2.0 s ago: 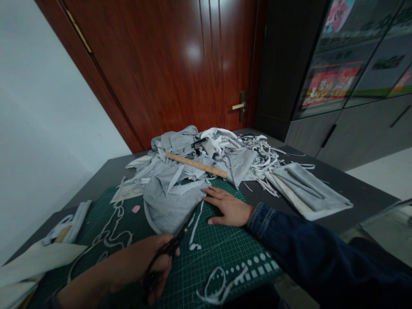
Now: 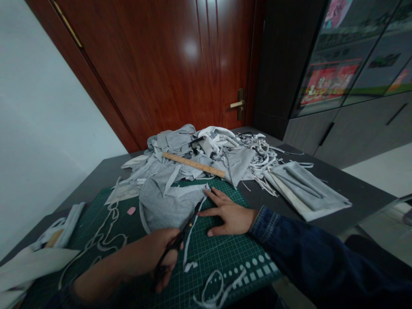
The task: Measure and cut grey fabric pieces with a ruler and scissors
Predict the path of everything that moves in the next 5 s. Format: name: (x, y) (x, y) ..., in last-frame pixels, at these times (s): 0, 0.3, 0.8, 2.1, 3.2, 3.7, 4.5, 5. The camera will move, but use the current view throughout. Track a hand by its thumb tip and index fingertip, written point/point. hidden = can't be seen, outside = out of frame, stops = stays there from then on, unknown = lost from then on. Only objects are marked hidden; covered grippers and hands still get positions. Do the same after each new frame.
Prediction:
black scissors: (178, 240) (177, 239) (176, 238) (179, 233) (183, 226) (184, 225) (189, 218) (190, 218)
left hand: (181, 258)/(182, 253) (177, 264)/(182, 252) (172, 263)/(180, 251) (176, 256)/(180, 246) (178, 245)/(188, 236) (179, 246)/(187, 235) (194, 235)/(195, 229) (189, 236)/(194, 229)
right hand: (209, 240)/(198, 215) (209, 240)/(198, 215) (208, 240)/(198, 215) (208, 239)/(198, 215) (211, 234)/(206, 203) (210, 230)/(208, 200) unknown

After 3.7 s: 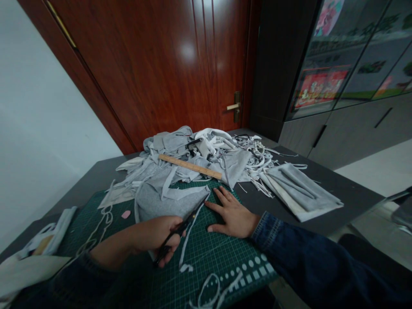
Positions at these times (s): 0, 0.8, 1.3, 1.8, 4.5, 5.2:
black scissors: (180, 228) (186, 221) (187, 221) (187, 220) hidden hidden
grey fabric piece: (165, 203) (165, 203) (165, 203) (165, 203) (156, 221) (147, 192)
left hand: (175, 250)/(184, 239) (191, 239)/(191, 233) (186, 239)/(190, 232) (186, 239)/(190, 234) unknown

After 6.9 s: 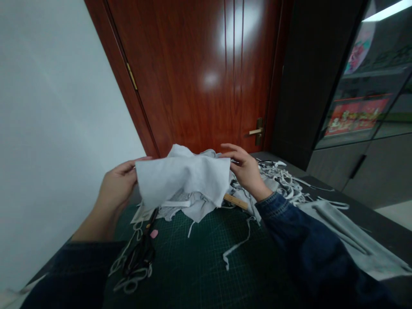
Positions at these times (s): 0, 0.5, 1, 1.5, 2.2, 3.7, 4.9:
grey fabric piece: (184, 178) (192, 196) (189, 186) (193, 199) (201, 253) (202, 256) (207, 215)
right hand: (224, 159)/(221, 151) (227, 166)/(228, 163) (233, 164)/(231, 165) (228, 170)/(229, 168) (227, 227)/(220, 226) (228, 210)/(227, 210) (241, 162)/(245, 162)

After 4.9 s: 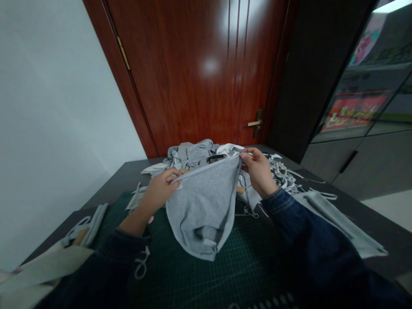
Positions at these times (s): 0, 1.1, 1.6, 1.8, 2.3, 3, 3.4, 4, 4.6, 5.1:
grey fabric piece: (203, 204) (203, 251) (201, 257) (201, 255) (212, 254) (210, 251) (201, 254) (207, 257) (206, 257) (198, 255)
wooden ruler: (239, 190) (239, 190) (239, 190) (239, 190) (203, 178) (186, 187) (186, 202) (186, 194) (178, 183) (186, 207)
left hand: (182, 182)/(182, 179) (183, 200)/(180, 205) (184, 222)/(182, 209) (190, 224)/(195, 209) (206, 255)/(210, 225) (204, 261)/(211, 225) (189, 225)/(192, 210) (198, 250)/(208, 228) (198, 254)/(209, 230) (185, 229)/(189, 210)
right hand: (239, 153)/(243, 153) (230, 203)/(222, 203) (214, 248)/(204, 222) (213, 246)/(204, 223) (222, 185)/(219, 182) (204, 192)/(200, 192) (213, 210)/(204, 207) (206, 198)/(201, 198) (205, 187)/(201, 186) (214, 216)/(209, 216)

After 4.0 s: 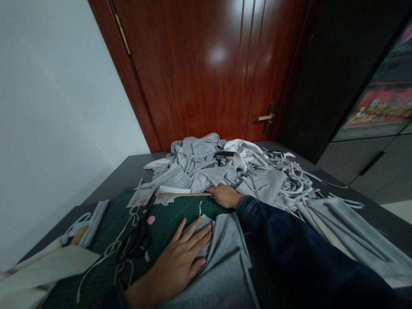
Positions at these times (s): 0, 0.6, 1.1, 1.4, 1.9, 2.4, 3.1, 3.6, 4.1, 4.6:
grey fabric piece: (212, 266) (212, 267) (202, 261) (204, 264) stops
wooden ruler: (190, 195) (182, 182) (190, 210) (198, 220) (195, 191) (197, 209) (207, 205) (203, 211) (206, 215) (208, 213)
left hand: (203, 256)/(214, 233) (202, 261)/(215, 236) (189, 231)/(193, 210) (175, 220)/(179, 208) (186, 230)/(198, 224) (174, 216)/(177, 209) (170, 219)/(181, 212) (168, 216)/(176, 208) (168, 218)/(174, 203) (181, 222)/(190, 216)
right hand: (211, 198)/(206, 198) (210, 186)/(206, 185) (220, 219)/(215, 219) (230, 227)/(224, 221) (218, 212)/(215, 206) (220, 223)/(215, 218) (229, 224)/(225, 220) (229, 227)/(226, 225) (234, 228)/(231, 228) (233, 226)/(229, 224)

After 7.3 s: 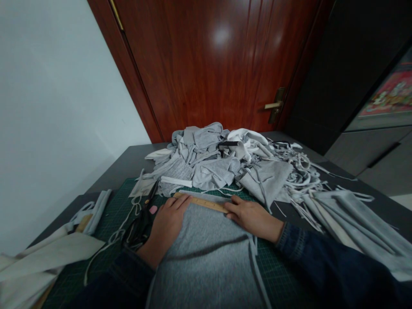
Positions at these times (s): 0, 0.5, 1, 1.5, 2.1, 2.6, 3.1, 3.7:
wooden ruler: (207, 204) (208, 202) (211, 200) (213, 199) (215, 205) stops
left hand: (178, 210)/(191, 198) (179, 209)/(191, 196) (182, 209)/(201, 200) (182, 208)/(200, 199) (184, 217)/(201, 207) (187, 219)/(202, 206) stops
right hand: (228, 215)/(224, 210) (230, 211)/(227, 201) (242, 227)/(230, 218) (241, 246)/(223, 237) (225, 237)/(214, 226) (225, 257)/(210, 232) (225, 257)/(210, 232) (221, 247)/(214, 213)

